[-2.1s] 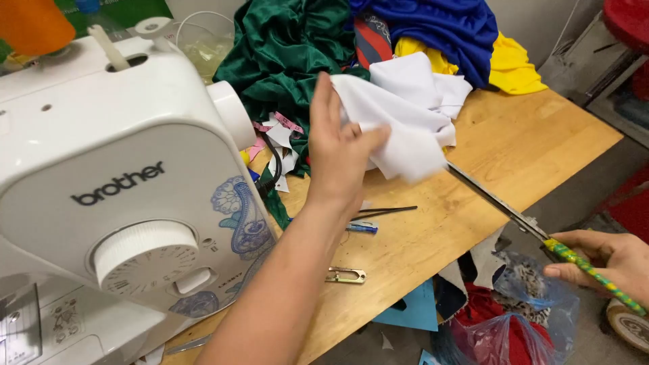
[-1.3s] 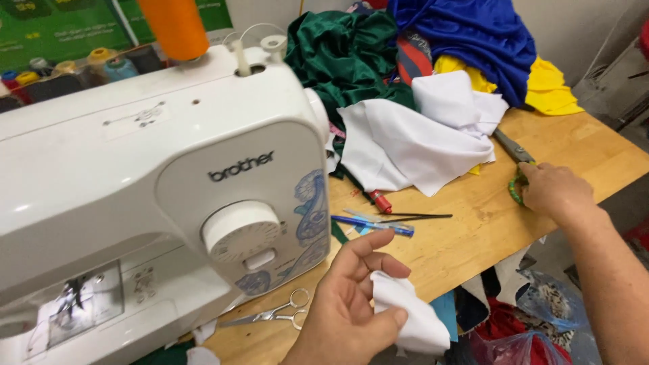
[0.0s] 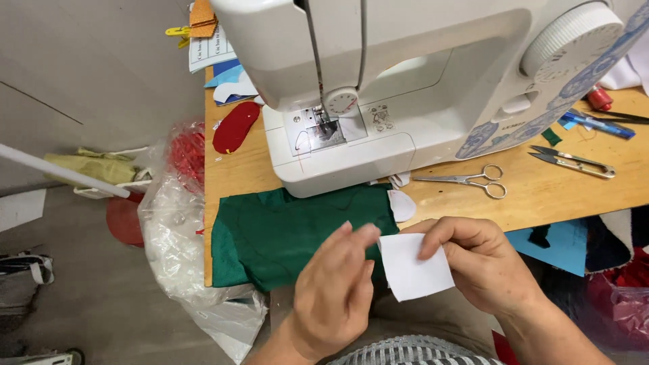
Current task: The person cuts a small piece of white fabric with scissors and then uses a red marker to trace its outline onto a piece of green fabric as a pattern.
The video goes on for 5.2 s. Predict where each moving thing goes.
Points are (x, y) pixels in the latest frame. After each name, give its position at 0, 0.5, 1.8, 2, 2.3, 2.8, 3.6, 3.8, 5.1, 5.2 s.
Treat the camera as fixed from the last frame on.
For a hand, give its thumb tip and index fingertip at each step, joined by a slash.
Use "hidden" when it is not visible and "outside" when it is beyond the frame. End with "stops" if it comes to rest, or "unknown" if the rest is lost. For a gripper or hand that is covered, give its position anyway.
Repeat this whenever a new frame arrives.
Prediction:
small folded white fabric piece: (416, 266) (376, 266) (208, 213) (210, 210) (214, 209) (212, 206) (199, 215) (199, 225) (199, 243) (198, 245)
left hand: (366, 272)/(359, 248) (368, 250)/(366, 237) (210, 201)/(211, 199) (213, 198)/(212, 197) (218, 199)/(216, 194) (210, 188)/(213, 187) (193, 213)/(181, 205) (190, 222)/(180, 216) (206, 231)/(194, 223) (206, 232)/(195, 224)
right hand: (428, 245)/(424, 257) (392, 247)/(382, 264) (259, 251)/(262, 248) (252, 247)/(253, 241) (249, 242)/(246, 231) (253, 243)/(252, 232) (220, 225)/(219, 203) (207, 228)/(208, 230) (227, 231)/(212, 216) (223, 233)/(210, 220)

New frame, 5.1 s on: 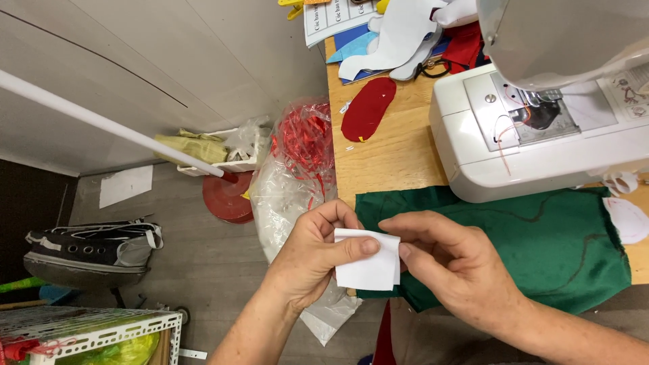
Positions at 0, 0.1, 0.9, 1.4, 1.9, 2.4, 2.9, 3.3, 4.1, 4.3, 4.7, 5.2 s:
small folded white fabric piece: (367, 261) (367, 263) (373, 269) (369, 262) (373, 255) (375, 252) (385, 257) (387, 267) (360, 201) stops
left hand: (375, 246)/(354, 234) (377, 249)/(357, 236) (375, 258)/(366, 247) (366, 242)/(359, 237) (368, 245)/(366, 227) (375, 254)/(367, 234) (365, 267)/(366, 260) (374, 270)/(358, 209) (359, 200)/(358, 151) stops
right hand: (402, 249)/(382, 229) (399, 252)/(381, 234) (397, 247)/(389, 248) (402, 244)/(392, 251) (395, 241)/(402, 229) (406, 236)/(388, 247) (407, 257)/(400, 252) (405, 275)/(403, 280) (429, 269)/(422, 266) (427, 269)/(419, 265) (428, 263)/(418, 261) (403, 253)/(396, 235)

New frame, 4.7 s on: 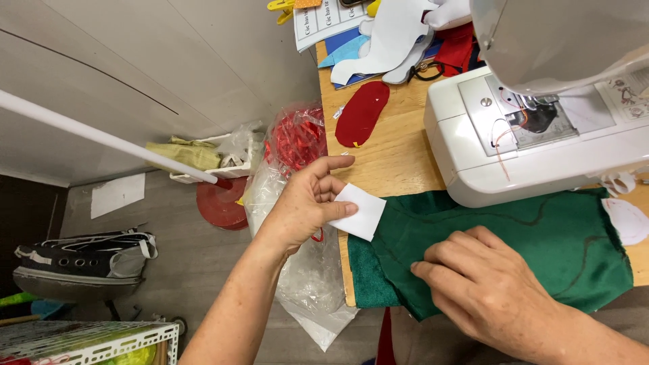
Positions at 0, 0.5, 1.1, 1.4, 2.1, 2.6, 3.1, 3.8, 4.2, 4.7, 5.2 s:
small folded white fabric piece: (359, 212) (359, 212) (361, 211) (346, 201) (363, 212) (360, 213) (355, 212) (360, 213) (364, 211) stops
left hand: (357, 210)/(353, 162) (357, 209)/(353, 162) (359, 207)/(355, 159) (344, 201)/(342, 155) (361, 209)/(357, 163) (359, 212)/(354, 165) (353, 210)/(349, 165) (358, 209)/(354, 163) (362, 208)/(356, 159) (361, 208)/(358, 160) (341, 203)/(370, 206)
right hand: (428, 272)/(417, 270) (401, 263)/(393, 244) (389, 267)/(385, 231) (402, 257)/(394, 232) (396, 255)/(390, 228) (399, 247)/(390, 220) (398, 249)/(391, 225) (401, 246)/(412, 248) (399, 246)/(394, 232) (399, 245)/(381, 219) (403, 244)/(380, 217)

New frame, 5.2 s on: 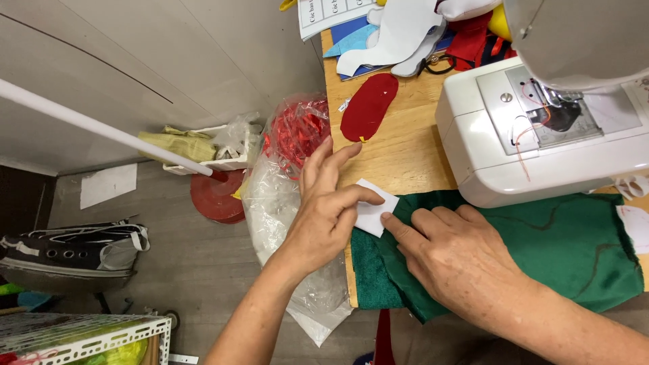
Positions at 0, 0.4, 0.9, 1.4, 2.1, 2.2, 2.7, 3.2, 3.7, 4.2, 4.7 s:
left hand: (349, 201)/(379, 205) (362, 221)/(396, 213) (361, 222)/(394, 212) (356, 230)/(374, 224) (348, 202)/(363, 199) (348, 202)/(363, 199) (365, 212)/(382, 211) (347, 207)/(365, 207) (348, 207)/(365, 208) (359, 210)/(338, 197) (360, 209)/(348, 211)

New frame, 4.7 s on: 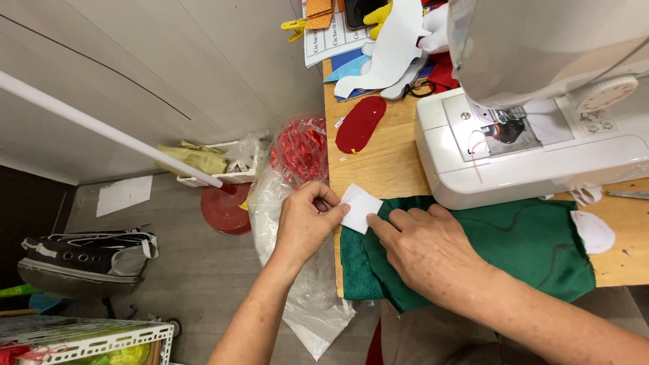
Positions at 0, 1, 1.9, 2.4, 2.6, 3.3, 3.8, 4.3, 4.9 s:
small folded white fabric piece: (358, 208) (355, 208) (357, 205) (357, 206) (360, 208) (359, 211) (359, 210) (427, 258) (603, 332)
left hand: (346, 208)/(336, 209) (343, 214)/(334, 185) (343, 243)/(359, 230) (342, 241)/(359, 233) (343, 228)/(350, 223) (354, 217)/(331, 205) (352, 211)/(335, 211) (408, 259)/(386, 259) (579, 347)/(543, 280)
right hand: (390, 241)/(373, 217) (395, 239)/(372, 217) (396, 235)/(371, 216) (408, 251)/(382, 229) (429, 275)/(408, 250) (527, 301)/(509, 269) (551, 300)/(537, 277) (575, 306)/(553, 277) (620, 316)/(602, 261)

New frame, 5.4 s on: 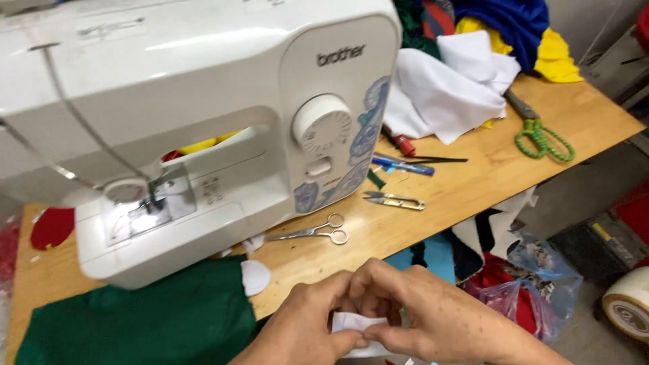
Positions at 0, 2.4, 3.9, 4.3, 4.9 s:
large scissors with green-yellow handles: (531, 122) hidden hidden (499, 245) (546, 155)
small folded white fabric piece: (361, 334) (372, 191) (395, 208) (383, 235) (361, 249)
left hand: (364, 339)/(364, 308) (369, 187)/(368, 170) (389, 205)/(385, 191) (382, 226)/(377, 219) (361, 244)/(360, 240)

